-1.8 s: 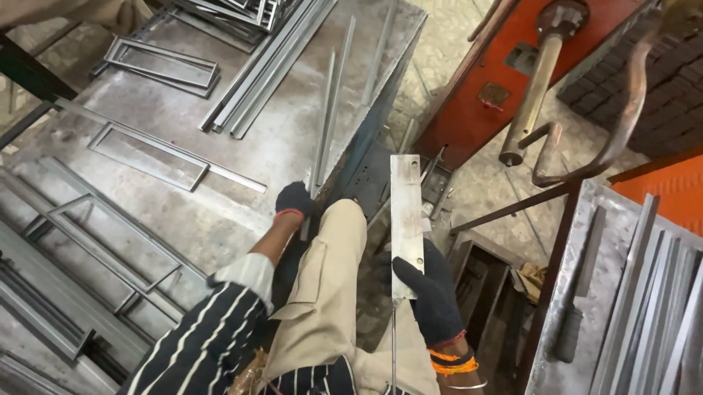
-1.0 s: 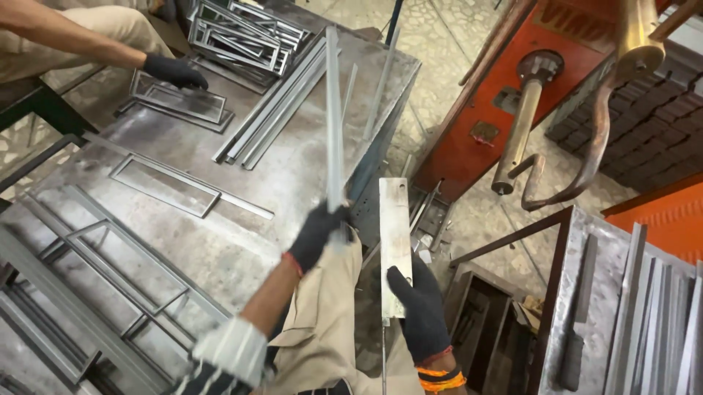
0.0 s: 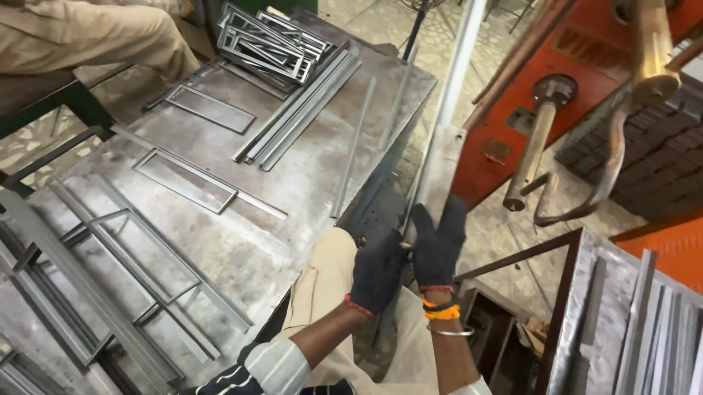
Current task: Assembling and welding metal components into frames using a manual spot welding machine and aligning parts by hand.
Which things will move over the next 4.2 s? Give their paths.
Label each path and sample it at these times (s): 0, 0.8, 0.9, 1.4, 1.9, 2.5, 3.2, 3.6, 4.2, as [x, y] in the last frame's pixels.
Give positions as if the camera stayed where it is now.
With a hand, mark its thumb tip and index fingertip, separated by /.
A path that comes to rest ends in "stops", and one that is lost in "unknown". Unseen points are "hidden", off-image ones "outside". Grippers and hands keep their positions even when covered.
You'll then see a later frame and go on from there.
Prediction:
flat metal gauge plate with rod: [437, 181] [352, 213] [346, 214] [355, 227] [396, 233] [407, 241] [500, 269] hidden hidden
long metal channel strip: [444, 123] [349, 233] [345, 239] [352, 258] [384, 259] [395, 260] [476, 277] [510, 282] [510, 286]
rectangular metal frame with side rail: [185, 181] [185, 181] [185, 181] [215, 206] [234, 185] [393, 198] [506, 256] [553, 257] [543, 251]
left hand: [403, 246]/[405, 243] [335, 180]/[349, 193] [323, 182]/[330, 197] [241, 209]/[238, 191] [236, 173]/[242, 161] [379, 171]/[377, 151] [452, 243]/[458, 225] [489, 241]/[502, 209] [485, 252]/[496, 219]
right hand: [420, 206]/[433, 195] [376, 248]/[339, 264] [374, 242]/[340, 263] [376, 259]/[344, 277] [405, 276]/[371, 287] [408, 296]/[394, 289] [477, 335]/[440, 321] [515, 331]/[473, 313] [508, 333]/[471, 335]

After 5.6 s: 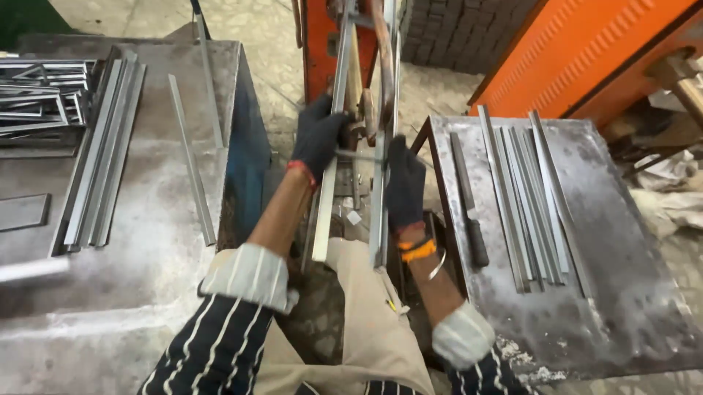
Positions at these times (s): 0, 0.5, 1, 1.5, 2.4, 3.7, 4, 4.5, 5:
flat metal gauge plate with rod: hidden hidden hidden hidden [256, 256] [281, 257] [282, 228] [304, 159] [264, 208]
long metal channel strip: [386, 121] [371, 235] [353, 246] [139, 292] outside stops
rectangular metal frame with side rail: [359, 88] [342, 194] [330, 194] [101, 261] outside stops
long metal channel strip: [191, 159] [191, 159] [191, 159] [191, 159] [191, 159] [195, 211] [242, 160] [287, 149] [256, 215]
left hand: [349, 114]/[353, 98] [315, 229]/[315, 194] [308, 228]/[309, 197] [124, 285]/[119, 276] [116, 282]/[99, 277] [218, 233]/[221, 235] [262, 213]/[273, 212] [313, 255]/[323, 261] [252, 188]/[263, 187]
right hand: [400, 140]/[389, 167] [355, 277]/[348, 258] [346, 269]/[338, 249] [244, 330]/[271, 324] [262, 273]/[262, 279] [286, 282]/[284, 269] [290, 251]/[300, 250] [305, 193]/[317, 182] [277, 243]/[284, 231]

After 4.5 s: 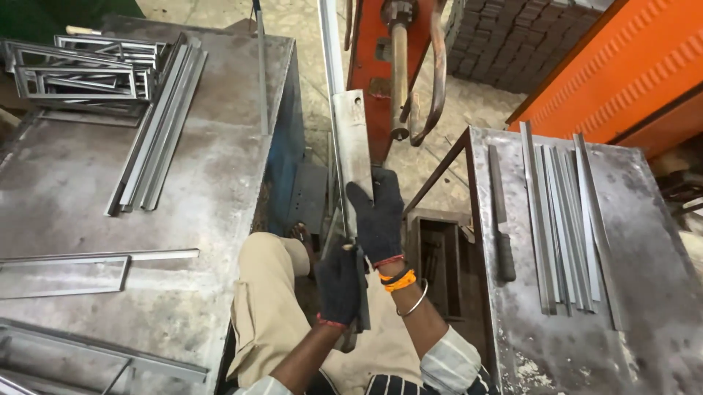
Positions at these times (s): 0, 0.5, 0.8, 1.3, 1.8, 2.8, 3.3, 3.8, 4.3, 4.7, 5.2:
flat metal gauge plate with rod: [354, 154] [308, 196] [281, 213] [286, 228] [307, 225] [327, 207] [324, 203] [378, 188] hidden hidden hidden
long metal channel strip: [338, 143] [299, 202] [278, 229] [285, 251] [305, 247] [325, 228] [324, 225] [374, 216] [423, 193] [428, 196] [433, 153]
rectangular metal frame with side rail: [57, 276] [57, 276] [57, 276] [57, 276] [75, 262] [183, 147] [289, 182] [355, 194] [425, 154] [430, 146] [440, 121]
left hand: [346, 247]/[354, 255] [296, 178]/[305, 179] [261, 191]/[276, 194] [186, 251]/[144, 261] [172, 246]/[138, 258] [195, 197]/[179, 177] [279, 186]/[257, 154] [331, 197]/[313, 161] [393, 163]/[385, 121] [390, 169]/[382, 124] [400, 130]/[398, 117]
right hand: [350, 185]/[362, 176] [316, 231]/[323, 220] [311, 251]/[286, 280] [314, 255]/[299, 286] [333, 247]/[310, 265] [347, 244]/[329, 267] [346, 259]/[335, 263] [383, 259]/[369, 269] [430, 230]/[408, 262] [425, 244]/[410, 264] [441, 192]/[405, 213]

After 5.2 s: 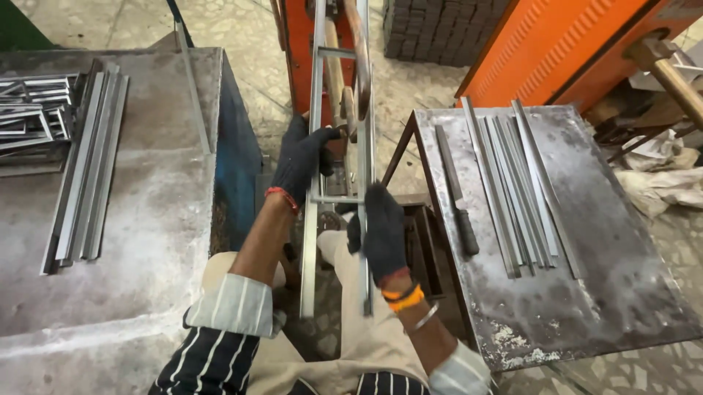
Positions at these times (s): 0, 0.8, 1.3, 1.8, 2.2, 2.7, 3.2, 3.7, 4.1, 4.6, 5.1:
flat metal gauge plate with rod: hidden hidden hidden hidden hidden hidden [252, 250] [199, 339] [198, 265] [211, 232] [180, 208]
long metal channel strip: [366, 148] [365, 121] [369, 120] [362, 159] [350, 221] [351, 225] [234, 245] [15, 393] outside stops
rectangular metal frame with side rail: [338, 125] [336, 92] [345, 93] [337, 138] [325, 196] [326, 199] [187, 237] outside outside stops
left hand: [329, 129]/[326, 115] [327, 114]/[328, 98] [335, 113]/[336, 99] [323, 163]/[322, 138] [306, 219]/[309, 195] [308, 231]/[307, 205] [201, 256]/[198, 243] outside [62, 377]/[39, 381] [113, 220]/[90, 211] [108, 206]/[77, 207]
right hand: [376, 188]/[349, 214] [374, 143]/[357, 156] [378, 142]/[366, 155] [373, 209]/[364, 198] [343, 270]/[334, 265] [345, 277]/[336, 270] [268, 291]/[290, 292] [225, 347]/[241, 354] [210, 300]/[199, 275] [212, 251]/[209, 245] [171, 224]/[176, 221]

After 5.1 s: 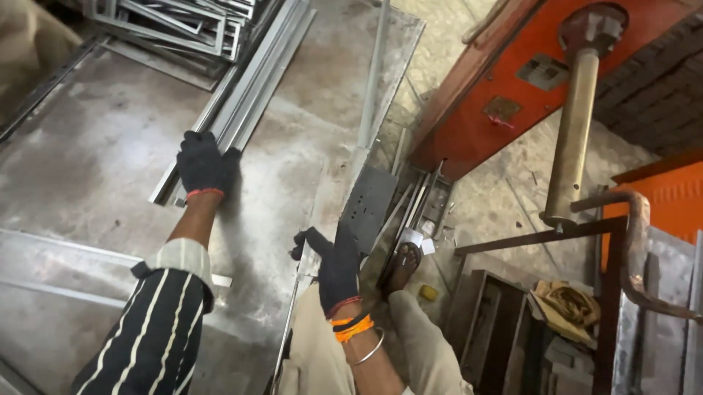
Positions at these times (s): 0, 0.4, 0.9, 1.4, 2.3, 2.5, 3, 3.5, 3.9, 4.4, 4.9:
flat metal gauge plate with rod: [326, 214] [327, 220] [335, 235] [328, 235] [355, 255] [372, 270] [412, 294] [439, 308] [435, 316] [487, 300] [493, 328]
long metal channel strip: hidden hidden hidden hidden hidden hidden [305, 134] [333, 227] [358, 236] [458, 257] [466, 306]
bunch of metal channel strips: [255, 99] [279, 111] [307, 141] stops
pair of metal channel strips: [223, 99] [223, 99] [223, 99] [226, 98] [291, 121] [292, 139] stops
left hand: [239, 152]/[211, 140] [260, 168]/[248, 160] [274, 173]/[254, 165] [220, 144]/[196, 132] [272, 175]/[261, 166] [290, 213]/[277, 203] [292, 203]/[267, 180] [333, 277]/[348, 258] [367, 248]/[373, 248] [418, 297]/[418, 290] [437, 273]/[441, 268]
right hand: [311, 230]/[314, 224] [313, 239]/[316, 236] [319, 256]/[320, 248] [316, 253]/[316, 240] [342, 280]/[343, 266] [358, 294]/[360, 285] [397, 316]/[397, 306] [424, 331]/[423, 309] [428, 338]/[429, 326] [462, 341]/[491, 322] [474, 358]/[493, 332]

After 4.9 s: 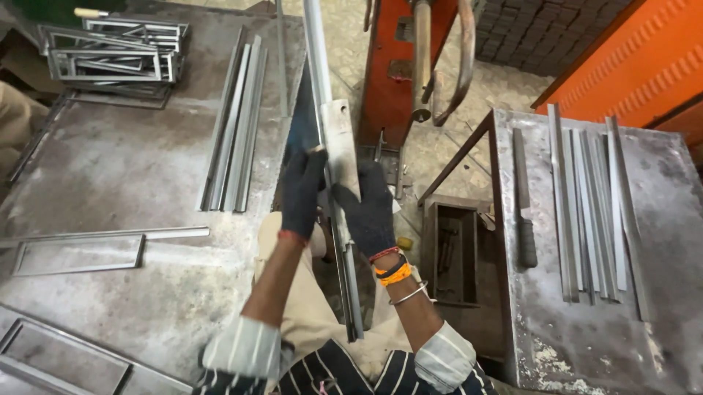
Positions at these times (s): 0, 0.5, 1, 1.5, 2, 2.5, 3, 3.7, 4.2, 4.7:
flat metal gauge plate with rod: [342, 165] [284, 187] [296, 209] [308, 201] [325, 187] [339, 180] [393, 162] hidden hidden hidden
rectangular metal frame with side rail: [79, 255] [79, 255] [82, 256] [141, 277] [179, 232] [306, 158] [368, 156] [429, 127] [426, 152] [443, 78]
long metal channel strip: [332, 165] [282, 204] [299, 229] [308, 222] [321, 209] [334, 202] [384, 183] [432, 169] [432, 192] [445, 120]
left hand: [311, 152]/[320, 155] [263, 162]/[278, 173] [178, 251]/[133, 248] [169, 258]/[166, 251] [167, 209]/[165, 199] [280, 121]/[274, 101] [337, 142]/[340, 139] [394, 143]/[390, 100] [391, 169]/[399, 150] [408, 110]/[411, 112]
right hand: [335, 186]/[345, 170] [313, 224]/[291, 252] [325, 232]/[306, 267] [335, 227]/[316, 258] [346, 222]/[327, 252] [348, 236]/[332, 256] [395, 225]/[381, 249] [439, 199]/[422, 224] [418, 255]/[421, 243] [454, 142]/[418, 167]

